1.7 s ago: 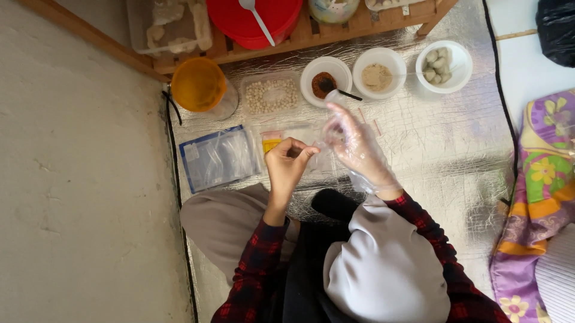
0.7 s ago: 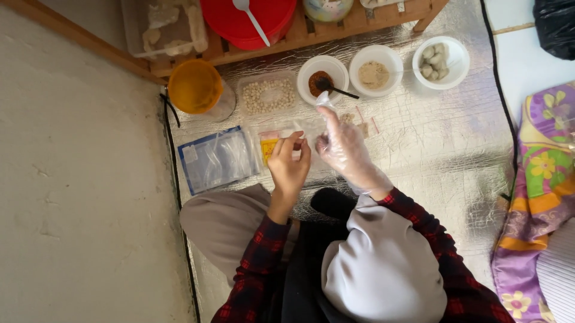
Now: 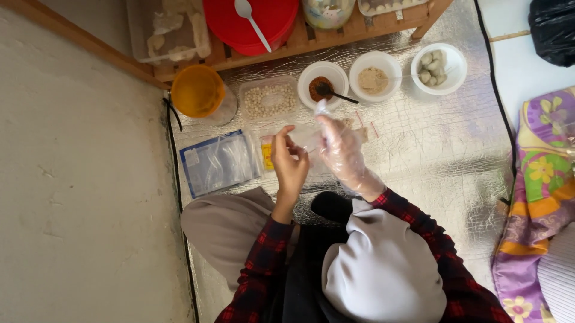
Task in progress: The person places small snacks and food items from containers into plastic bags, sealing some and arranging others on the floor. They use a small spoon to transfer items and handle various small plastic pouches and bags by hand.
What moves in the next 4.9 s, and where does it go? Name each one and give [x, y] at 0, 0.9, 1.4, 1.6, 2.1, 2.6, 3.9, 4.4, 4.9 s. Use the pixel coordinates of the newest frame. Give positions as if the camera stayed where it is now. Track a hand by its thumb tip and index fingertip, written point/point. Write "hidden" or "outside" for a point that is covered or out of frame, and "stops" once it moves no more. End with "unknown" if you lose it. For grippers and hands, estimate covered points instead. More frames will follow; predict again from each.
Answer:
small clear zip bag with red seal: [308, 142] [322, 146] [319, 142] [314, 137] [313, 134] [322, 139] [358, 149] [363, 143] [365, 143]
white bowl of grey meatballs: [438, 69] [438, 69] [438, 69] [438, 69] [438, 69] [438, 69] [403, 121] stops
left hand: [299, 150]/[292, 128] [329, 163]/[329, 128] [311, 150]/[313, 127] [302, 145]/[294, 116] [300, 137]/[286, 120] [338, 154]/[330, 123] [368, 163]/[365, 134] [376, 158]/[371, 133] [375, 155]/[369, 131]
right hand: [319, 134]/[316, 118] [316, 141]/[313, 118] [326, 141]/[325, 111] [333, 136]/[338, 102] [331, 130]/[343, 91] [335, 135]/[338, 100] [397, 136]/[406, 126] [412, 131]/[410, 132] [421, 132]/[420, 129]

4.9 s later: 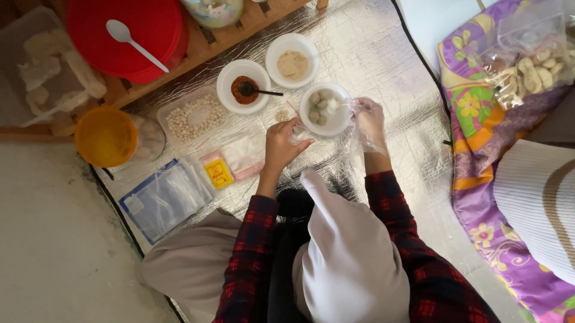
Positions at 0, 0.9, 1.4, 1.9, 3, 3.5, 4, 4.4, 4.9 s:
small clear zip bag with red seal: [300, 135] [300, 132] [297, 133] [299, 139] [299, 131] [283, 142] [280, 143] [277, 142] [267, 142]
white bowl of grey meatballs: [325, 109] [325, 109] [325, 109] [325, 109] [325, 109] [325, 109] [324, 109] [324, 108] [338, 95]
small clear plastic spoon: [342, 104] [310, 122] [308, 124] [306, 129] hidden [331, 100] hidden hidden hidden
grey meatball: [332, 105] [301, 126] [297, 127] [297, 134] [296, 130] hidden hidden hidden hidden
left hand: [314, 143]/[300, 121] [318, 141]/[302, 112] [316, 137]/[298, 111] [302, 141]/[297, 116] [310, 140]/[304, 110] [287, 134]/[286, 122] [275, 137]/[268, 132] [277, 135]/[263, 130] [273, 137]/[257, 132]
right hand: [352, 106]/[350, 103] [321, 120]/[321, 117] [321, 122]/[318, 123] [312, 128]/[310, 127] [296, 117]/[304, 119] [342, 85]/[343, 93] [330, 116]/[329, 118] [323, 117]/[323, 119] [356, 102]/[361, 105]

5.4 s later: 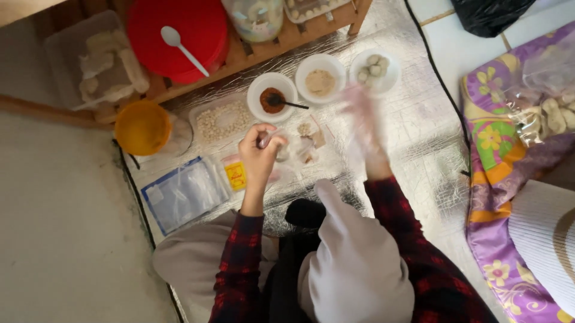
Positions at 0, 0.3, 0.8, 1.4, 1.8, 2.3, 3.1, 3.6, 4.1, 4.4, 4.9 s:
small clear zip bag with red seal: [281, 146] [290, 151] [280, 164] [264, 165] [257, 183] [243, 195] [233, 196] [237, 187] [241, 188] [242, 185] [233, 186]
grey meatball: [282, 154] [289, 160] [278, 168] [262, 170] [255, 190] [252, 194] [246, 202] [235, 190] [238, 202] [237, 187] [235, 190]
left hand: [289, 139]/[274, 129] [287, 141]/[280, 132] [288, 151]/[278, 146] [279, 168]/[275, 171] [275, 190]/[266, 186] [275, 191]/[263, 207] [243, 194]/[246, 199] [227, 184]/[225, 183] [215, 171]/[220, 174] [218, 174]/[223, 178] [231, 181]/[229, 180]
right hand: [350, 98]/[347, 87] [297, 149]/[299, 132] [286, 165]/[282, 137] [259, 162]/[255, 158] [260, 177]/[247, 174] [243, 188]/[236, 187] [227, 186]/[224, 181] [250, 172]/[253, 173] [255, 173]/[254, 169] [256, 166]/[259, 165] [240, 169]/[240, 173]

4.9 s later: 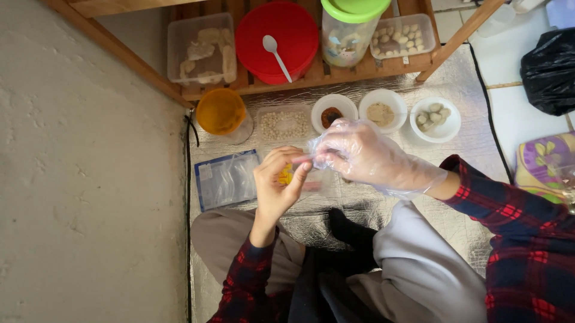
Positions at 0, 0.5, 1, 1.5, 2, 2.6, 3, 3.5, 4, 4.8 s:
small clear zip bag with red seal: [310, 168] [307, 172] [311, 173] [315, 168] [310, 155] [331, 161] [338, 164] [342, 157] [389, 166] [359, 161]
grey meatball: [308, 173] [306, 175] [304, 178] [309, 171] [314, 164] [332, 172] hidden hidden hidden hidden
left hand: [310, 162]/[307, 161] [304, 165]/[304, 164] [298, 167]/[296, 170] [327, 173]/[320, 163] [315, 170]/[309, 153] [311, 150]/[325, 140] [322, 148]/[337, 148] [328, 150]/[326, 146] [314, 171]/[302, 156] [270, 185]/[260, 170]
right hand: [320, 155]/[320, 158] [308, 157]/[310, 160] [326, 154]/[335, 156] [315, 157]/[318, 164] [317, 125]/[314, 132] [333, 132]/[332, 141] [354, 143]/[353, 143] [340, 161]/[352, 135] [389, 158]/[389, 152] [355, 164]/[354, 153]

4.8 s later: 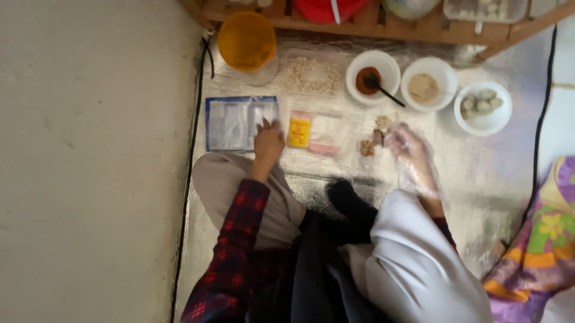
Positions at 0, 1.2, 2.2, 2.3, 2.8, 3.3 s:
small clear zip bag with red seal: [388, 137] [405, 138] stops
larger clear plastic bag: [262, 121] [262, 117] [305, 130] [304, 129] [310, 140] [299, 150]
left hand: [282, 139]/[275, 120] [272, 133]/[263, 132] [312, 147]/[319, 139] [312, 147]/[323, 133] [320, 160]/[323, 153] [326, 166]/[325, 176]
right hand: [385, 140]/[387, 128] [364, 157]/[364, 153] [318, 181]/[317, 123] [316, 180]/[313, 119] [323, 185]/[320, 141] [335, 159]/[335, 162]

